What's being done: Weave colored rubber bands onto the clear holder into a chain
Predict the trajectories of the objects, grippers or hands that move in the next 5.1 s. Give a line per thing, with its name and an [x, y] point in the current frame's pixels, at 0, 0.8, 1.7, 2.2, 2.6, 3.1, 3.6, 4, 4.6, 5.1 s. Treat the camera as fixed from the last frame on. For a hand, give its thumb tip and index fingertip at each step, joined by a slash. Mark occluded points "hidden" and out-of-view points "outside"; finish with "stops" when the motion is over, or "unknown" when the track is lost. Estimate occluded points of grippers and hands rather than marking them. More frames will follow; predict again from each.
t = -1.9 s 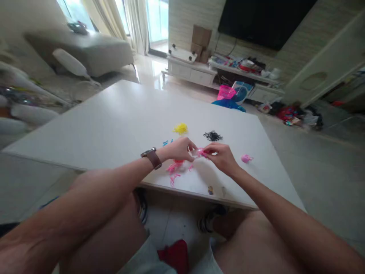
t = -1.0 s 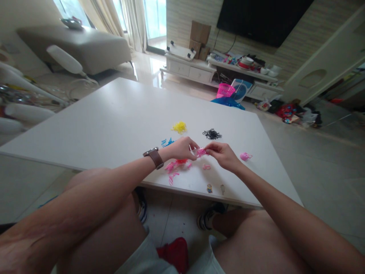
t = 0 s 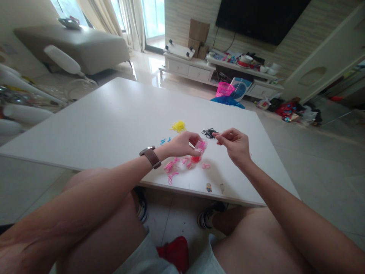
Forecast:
clear plastic container with pink base: [198, 151] [196, 151] [191, 134] [174, 134] [169, 136] [184, 145] [190, 151] [193, 149] [192, 147] [193, 149]
left hand: [200, 154]/[202, 148] [200, 154]/[203, 149] [192, 141]/[193, 131] [178, 139]/[177, 131] [171, 140]/[172, 134] [182, 149]/[188, 143] [191, 157]/[198, 150] [191, 155]/[197, 147] [190, 153]/[195, 146] [191, 155]/[196, 149]
right hand: [216, 134]/[220, 138] [204, 144]/[201, 147] [178, 221]/[180, 219] unknown

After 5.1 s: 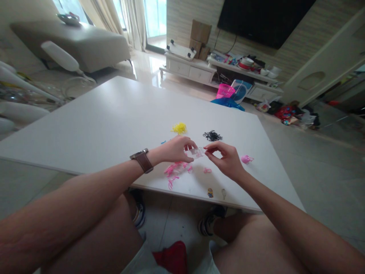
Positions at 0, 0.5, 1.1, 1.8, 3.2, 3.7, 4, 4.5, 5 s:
clear plastic container with pink base: [194, 153] [193, 151] [193, 155] [191, 145] [188, 151] [188, 156] [189, 155] [192, 153] [179, 132]
left hand: [192, 159]/[197, 152] [192, 157]/[196, 150] [192, 161]/[198, 154] [194, 148]/[194, 142] [185, 155]/[191, 148] [190, 160]/[196, 153] [191, 158]/[196, 151] [195, 157]/[198, 151] [182, 135]/[180, 129]
right hand: [207, 152]/[206, 151] [207, 172]/[204, 170] [207, 155]/[207, 157] [204, 150]/[206, 149] [204, 154]/[204, 155] [199, 154]/[199, 156] [200, 152]/[199, 154] [206, 146]/[203, 147] [193, 160]/[192, 158]

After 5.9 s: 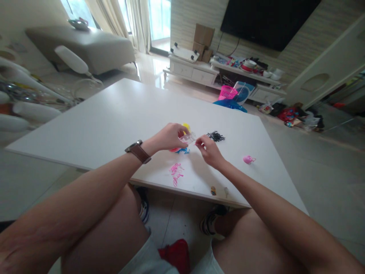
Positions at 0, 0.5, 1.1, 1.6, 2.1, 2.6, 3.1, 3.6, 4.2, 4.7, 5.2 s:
clear plastic container with pink base: [186, 140] [187, 145] [185, 132] [186, 134] [181, 137] [185, 148] [185, 149] [189, 149] [193, 149] [186, 136] [187, 136]
loose bunch of pink rubber bands: [176, 173] [176, 173] [176, 173] [175, 171] [181, 160] [196, 148] [194, 148] [196, 147] [196, 147] [186, 135] [187, 135]
left hand: [186, 144]/[189, 136] [189, 150]/[194, 144] [191, 135]/[188, 131] [189, 136]/[189, 130] [182, 140]/[185, 132] [183, 151]/[189, 147] [186, 153]/[192, 149] [192, 154]/[196, 148] [195, 154]/[197, 148] [190, 139]/[187, 133] [189, 139]/[188, 133]
right hand: [196, 145]/[195, 147] [197, 143]/[198, 144] [201, 143]/[199, 144] [176, 175]/[172, 173] [185, 160]/[183, 162] [200, 149]/[197, 150] [198, 149]/[194, 150] [200, 147]/[199, 142] [208, 144]/[204, 141] [196, 158]/[197, 157] [185, 169]/[188, 169]

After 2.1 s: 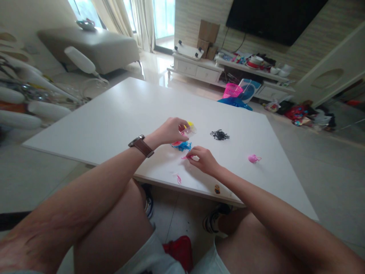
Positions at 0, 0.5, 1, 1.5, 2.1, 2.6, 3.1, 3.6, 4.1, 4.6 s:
clear plastic container with pink base: [185, 135] [190, 147] [189, 147] [193, 147] [197, 148] [190, 134] stops
loose bunch of pink rubber bands: [185, 158] [200, 146] [199, 146] [201, 145] [200, 145] [191, 133] [191, 133] stops
left hand: [187, 138]/[189, 131] [187, 149]/[193, 145] [190, 151]/[196, 147] [196, 152]/[200, 147] [199, 152]/[201, 147] [195, 137]/[192, 131] [194, 137]/[192, 131] [194, 140]/[194, 134] stops
right hand: [189, 158]/[187, 160] [204, 147]/[201, 148] [202, 148]/[199, 149] [205, 145]/[203, 140] [213, 142]/[208, 139] [200, 157]/[201, 155] [189, 167]/[192, 167] [186, 167]/[185, 169] [177, 180]/[178, 173] [180, 172]/[177, 175]

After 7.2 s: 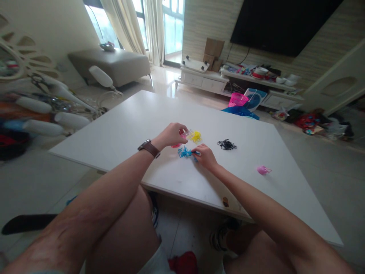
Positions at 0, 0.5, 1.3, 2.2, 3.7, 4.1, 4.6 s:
clear plastic container with pink base: [182, 137] [194, 152] [195, 156] [197, 154] [196, 138] [198, 138] [196, 140]
bunch of blue rubber bands: [187, 153] [208, 153] [208, 155] [209, 152] [198, 134] [198, 136] [198, 139]
left hand: [186, 141]/[188, 134] [195, 157]/[199, 150] [199, 159]/[202, 153] [203, 158]/[205, 151] [200, 140]/[198, 133] [201, 142]/[200, 135] [198, 145]/[198, 138]
right hand: [192, 154]/[191, 153] [209, 153]/[207, 152] [208, 154]/[204, 155] [212, 153]/[209, 153] [208, 158]/[208, 159] [203, 163]/[197, 155] [200, 158]/[197, 159]

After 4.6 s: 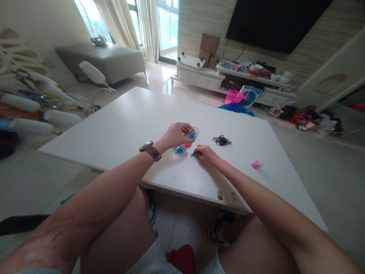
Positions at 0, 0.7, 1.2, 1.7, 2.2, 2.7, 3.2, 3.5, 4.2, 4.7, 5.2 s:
clear plastic container with pink base: [190, 136] [191, 152] [193, 149] [195, 148] [196, 148] [197, 150] [199, 151] [180, 124] [180, 128] [195, 152] [195, 151]
bunch of blue rubber bands: [192, 135] [195, 151] [196, 147] [199, 145] [198, 147] [199, 148] [200, 149] [180, 125] [180, 126] [194, 150] [196, 150]
bunch of blue rubber bands: [180, 151] [180, 151] [180, 151] [180, 151] [180, 151] [180, 151] [180, 151] [180, 151] [182, 150] [205, 149] [204, 149]
left hand: [193, 141]/[193, 134] [193, 155]/[197, 150] [196, 153]/[199, 147] [199, 151]/[201, 144] [201, 153]/[202, 147] [203, 154]/[204, 150] [202, 155]/[205, 148] [186, 125]/[183, 120] [184, 131]/[183, 123] [194, 155]/[199, 148] [198, 156]/[202, 149]
right hand: [196, 154]/[193, 156] [201, 149]/[199, 151] [202, 144]/[200, 144] [205, 145]/[206, 141] [202, 149]/[200, 143] [205, 148]/[204, 139] [210, 140]/[208, 138] [201, 148]/[200, 143] [186, 149]/[184, 150] [205, 151]/[203, 151] [204, 149]/[203, 151]

